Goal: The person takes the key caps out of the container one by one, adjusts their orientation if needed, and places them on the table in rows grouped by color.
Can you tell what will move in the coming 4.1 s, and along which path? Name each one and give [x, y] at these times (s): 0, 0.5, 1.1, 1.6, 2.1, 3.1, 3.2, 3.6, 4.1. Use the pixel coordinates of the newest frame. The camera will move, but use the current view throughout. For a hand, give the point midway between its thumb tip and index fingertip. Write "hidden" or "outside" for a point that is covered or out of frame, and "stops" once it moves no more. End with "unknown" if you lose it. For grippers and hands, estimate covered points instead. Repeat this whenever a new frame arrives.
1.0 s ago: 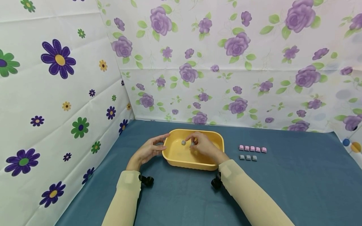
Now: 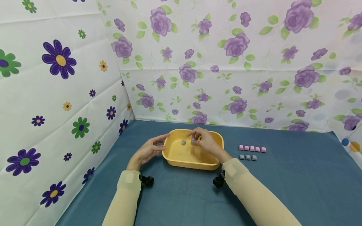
gray key cap: [193, 140] [196, 139] [201, 138] [205, 137] [206, 137] [222, 135] [225, 137] [240, 140] [249, 144]
right hand: [187, 138] [190, 137] [195, 135] [199, 135] [201, 136] [217, 133] [220, 134] [233, 137] [243, 141]

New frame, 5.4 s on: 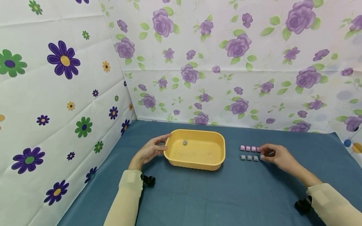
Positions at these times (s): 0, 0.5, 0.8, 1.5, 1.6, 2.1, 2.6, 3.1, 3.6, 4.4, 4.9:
right hand: [255, 153] [256, 155] [255, 155] [252, 141] [249, 139] [235, 133] [220, 132] [209, 133] [199, 135] [188, 136] [183, 139]

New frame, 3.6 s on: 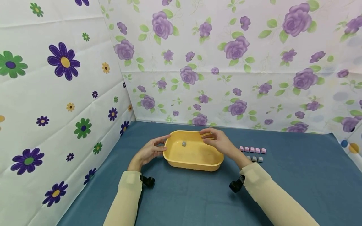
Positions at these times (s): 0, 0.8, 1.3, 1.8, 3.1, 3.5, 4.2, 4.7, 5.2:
gray key cap: [184, 144] [184, 144] [184, 144] [184, 144] [186, 144] [187, 151] [186, 149] [190, 142] [198, 139]
right hand: [199, 136] [187, 137] [182, 140] [182, 144] [184, 146] [182, 149] [182, 147] [184, 141] [192, 137]

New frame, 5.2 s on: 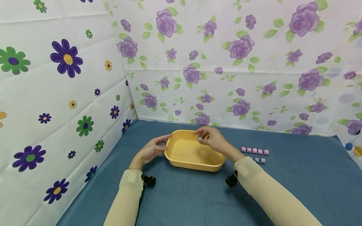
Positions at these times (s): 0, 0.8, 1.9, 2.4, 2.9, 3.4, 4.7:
gray key cap: [200, 139] [217, 137] [237, 142] [253, 145] [264, 151] [269, 158] [269, 161]
right hand: [194, 137] [210, 135] [231, 139] [245, 142] [256, 146] [260, 154] [260, 156]

